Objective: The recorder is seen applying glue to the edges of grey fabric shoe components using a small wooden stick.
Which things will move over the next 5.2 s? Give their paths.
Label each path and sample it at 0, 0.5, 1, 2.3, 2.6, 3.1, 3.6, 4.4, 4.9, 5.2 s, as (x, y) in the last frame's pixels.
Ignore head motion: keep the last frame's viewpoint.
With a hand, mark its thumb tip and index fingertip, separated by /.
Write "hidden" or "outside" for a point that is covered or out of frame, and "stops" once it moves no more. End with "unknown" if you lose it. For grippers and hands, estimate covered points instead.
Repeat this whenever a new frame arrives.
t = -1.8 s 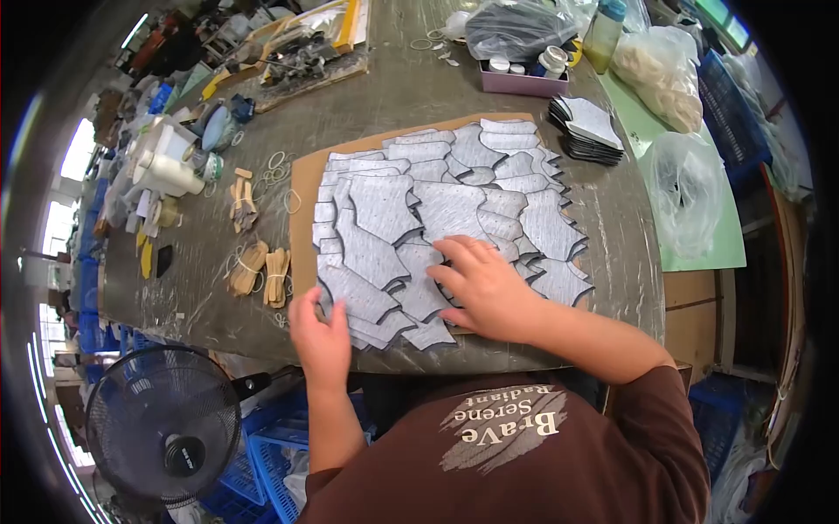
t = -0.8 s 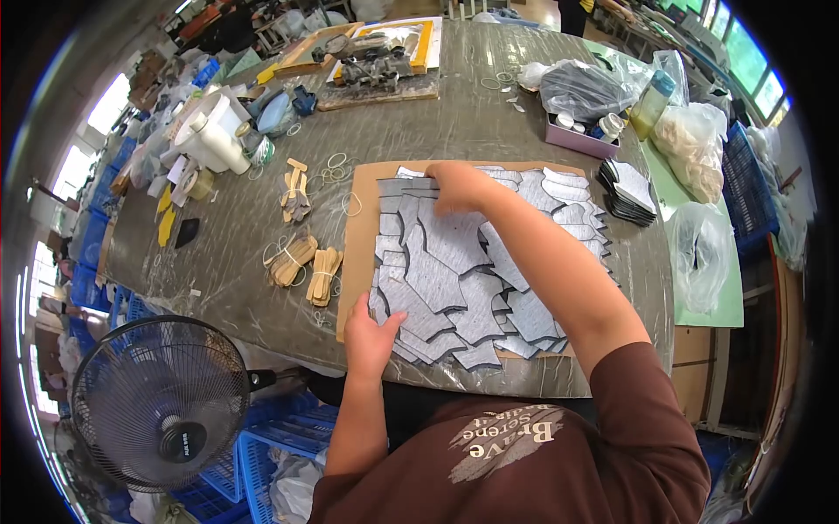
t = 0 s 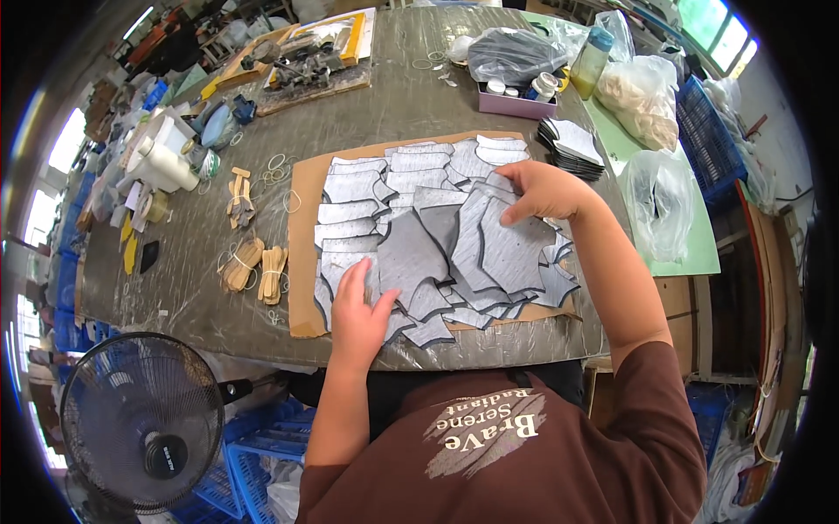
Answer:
grey fabric shoe piece: (410, 255) (418, 261) (475, 317) (512, 302) (512, 302) (512, 302) (496, 320) (494, 320) (595, 276) (611, 269)
bunch of tan paper-backed strips: hidden hidden (431, 370) (470, 339) (449, 351) (420, 342) (430, 328) (448, 356) (462, 375) (478, 335)
grey adhesive strip: hidden hidden hidden hidden (485, 343) (474, 305) (485, 300) (485, 299) (589, 254) (602, 249)
left hand: (392, 294)/(366, 263) (389, 255)/(380, 247) (439, 338)/(435, 336) (495, 372)/(469, 293) (459, 319)/(461, 308) (437, 314)/(437, 316) (453, 302)/(452, 305) (454, 304)/(450, 304) (473, 328)/(477, 325) (494, 347)/(489, 320)
right hand: (504, 230)/(486, 198) (493, 283)/(468, 250) (491, 289)/(494, 281) (475, 343)/(473, 347) (480, 332)/(479, 341) (537, 312)/(542, 310) (508, 338)/(501, 319) (507, 333)/(505, 317) (609, 262)/(609, 254) (576, 281)/(577, 270)

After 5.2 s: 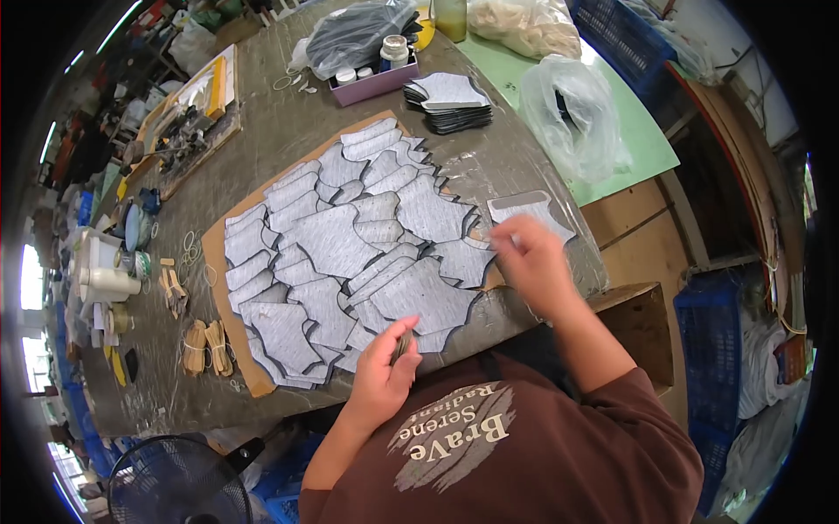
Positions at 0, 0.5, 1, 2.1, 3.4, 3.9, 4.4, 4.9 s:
grey fabric shoe piece: (426, 299) (426, 299) (426, 299) (418, 304) (522, 233) (532, 233) stops
bunch of tan paper-backed strips: (402, 346) (410, 343) hidden (363, 296) hidden hidden hidden hidden
grey adhesive strip: hidden hidden (430, 356) (408, 282) (514, 211) stops
left hand: (419, 355)/(414, 324) (442, 361)/(406, 303) (397, 334)/(392, 326) (381, 294)/(379, 293) (386, 321)/(379, 307) (436, 369)/(395, 294) (430, 370)/(396, 297) (411, 373)/(406, 361)
right hand: (500, 247)/(497, 233) (419, 341)/(419, 340) (418, 334)/(423, 340) (445, 305)/(434, 292) (545, 205)/(544, 197) (406, 342)/(409, 340) (404, 341)/(407, 343) (416, 363)/(419, 369)

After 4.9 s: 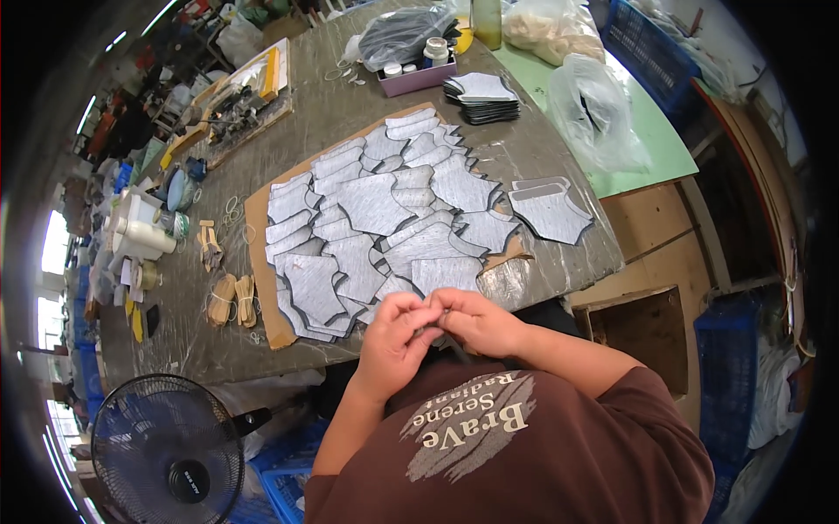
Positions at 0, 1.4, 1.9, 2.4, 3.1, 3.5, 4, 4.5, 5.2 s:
grey fabric shoe piece: (446, 276) (447, 292) (444, 294) (480, 282) (552, 211) stops
grey fabric shoe piece: (426, 246) (426, 246) (426, 246) (426, 246) (426, 246) (426, 246) (426, 246) (431, 277) (432, 278)
bunch of tan paper-backed strips: hidden (388, 283) (392, 287) (409, 314) hidden hidden hidden (379, 305) hidden
grey adhesive strip: hidden (444, 269) (443, 269) (466, 269) (545, 185) stops
left hand: (431, 327)/(428, 313) (407, 282)/(409, 279) (408, 282)/(407, 282) (421, 286)/(422, 286) (480, 320)/(441, 249) (471, 323)/(428, 246) (425, 286)/(422, 282) (390, 267)/(392, 268) (394, 263)/(396, 265)
right hand: (437, 318)/(439, 324) (476, 316)/(462, 297) (477, 315)/(464, 299) (500, 267)/(495, 256) (455, 293)/(453, 286) (438, 301)/(436, 301) (452, 265)/(453, 268) (460, 271)/(449, 256) (458, 281)/(448, 264)

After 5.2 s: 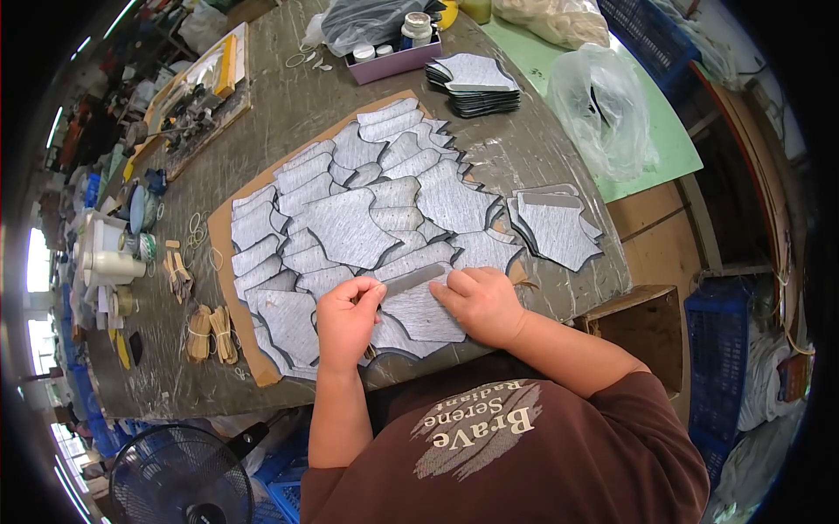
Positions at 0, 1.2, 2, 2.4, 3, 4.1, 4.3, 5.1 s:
grey fabric shoe piece: (422, 308) (423, 309) (493, 276) (543, 223) (558, 231) stops
bunch of tan paper-backed strips: hidden hidden (376, 308) hidden hidden (369, 365) (367, 373) (398, 382)
grey adhesive strip: (413, 279) (417, 276) (480, 249) (544, 201) stops
grey adhesive strip: hidden hidden hidden hidden hidden (389, 297) (382, 306) (406, 309)
left hand: (379, 289)/(381, 290) (383, 285)/(384, 285) (398, 301)/(389, 280) (416, 322)/(398, 295) (440, 379)/(398, 283) (359, 319)/(352, 307) (355, 325)/(349, 320) (376, 323)/(380, 322)
right hand: (451, 306)/(439, 289) (448, 306)/(439, 291) (520, 242)/(514, 227) (541, 221)/(534, 212) (418, 346)/(415, 345) (597, 359)/(602, 354) (567, 390)/(565, 370) (480, 312)/(487, 305)

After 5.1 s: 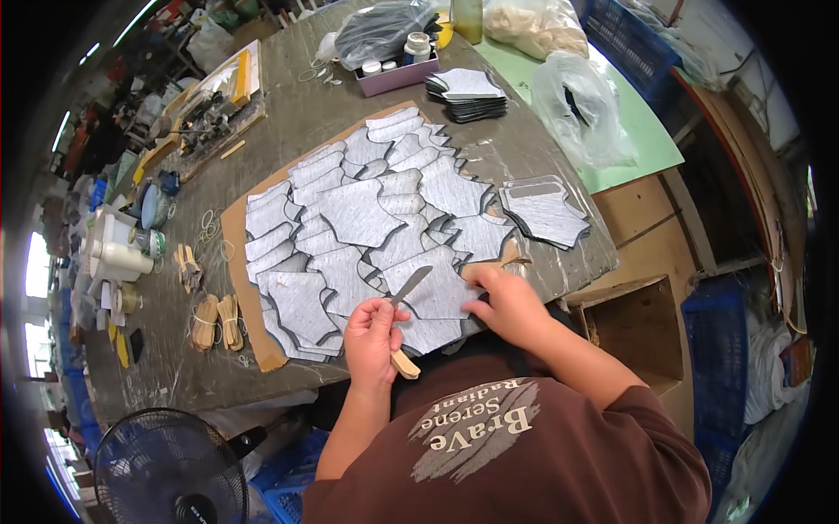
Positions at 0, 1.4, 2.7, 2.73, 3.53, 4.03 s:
grey fabric shoe piece: (433, 288) (432, 316) (540, 213) (540, 212) (544, 206) (544, 206)
grey adhesive strip: (410, 284) (422, 297) (532, 193) (533, 190) stops
left hand: (382, 305)/(385, 305) (394, 318)/(397, 317) (394, 312)/(384, 295) (395, 312)/(386, 295) (455, 369)/(409, 276) (422, 317)/(422, 305)
right hand: (479, 292)/(485, 284) (465, 335)/(449, 319) (566, 190)/(566, 184) (566, 191)/(566, 184) (428, 335)/(426, 333) (432, 321)/(435, 327)

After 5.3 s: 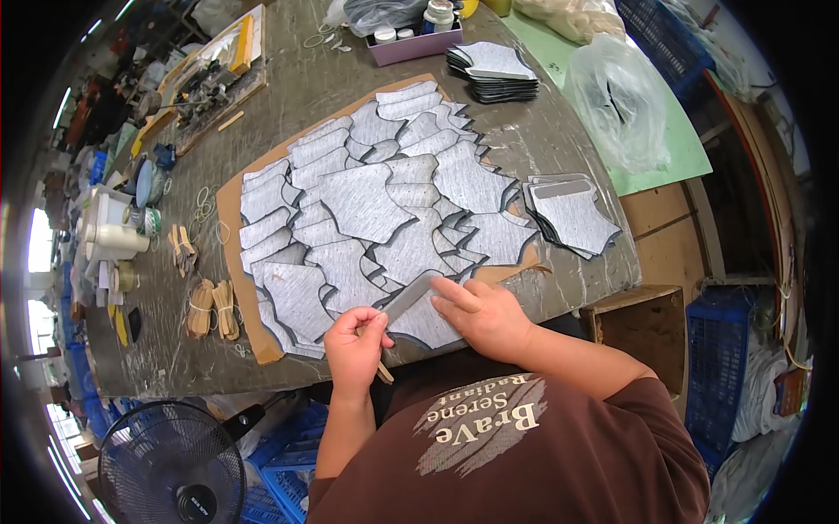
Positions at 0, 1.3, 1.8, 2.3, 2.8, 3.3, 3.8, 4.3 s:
grey fabric shoe piece: (427, 317) (561, 215) (570, 217) stops
grey fabric shoe piece: (367, 200) (367, 200) (358, 202) (419, 153) (449, 320) (448, 304) (440, 300) (459, 305)
grey fabric shoe piece: (295, 297) (295, 297) (298, 293) (424, 291) (429, 271) stops
bunch of tan paper-backed strips: (380, 368) (412, 383) (398, 350) (385, 321) (389, 311) (382, 319) (373, 328) (412, 364)
grey adhesive strip: (410, 296) (555, 191) stops
left hand: (382, 317)/(381, 316) (414, 332)/(418, 321) (331, 321)/(290, 307) (402, 317)/(386, 295) (398, 314)/(391, 305) (405, 285)/(404, 272) (395, 315)/(394, 314) (410, 320)/(434, 320)
right hand: (457, 318)/(439, 303) (590, 198)/(588, 186) (389, 221)/(403, 205) (449, 190)/(457, 189) (486, 320)/(490, 312) (459, 348)/(453, 314) (461, 340)/(463, 324) (598, 329)/(599, 334)

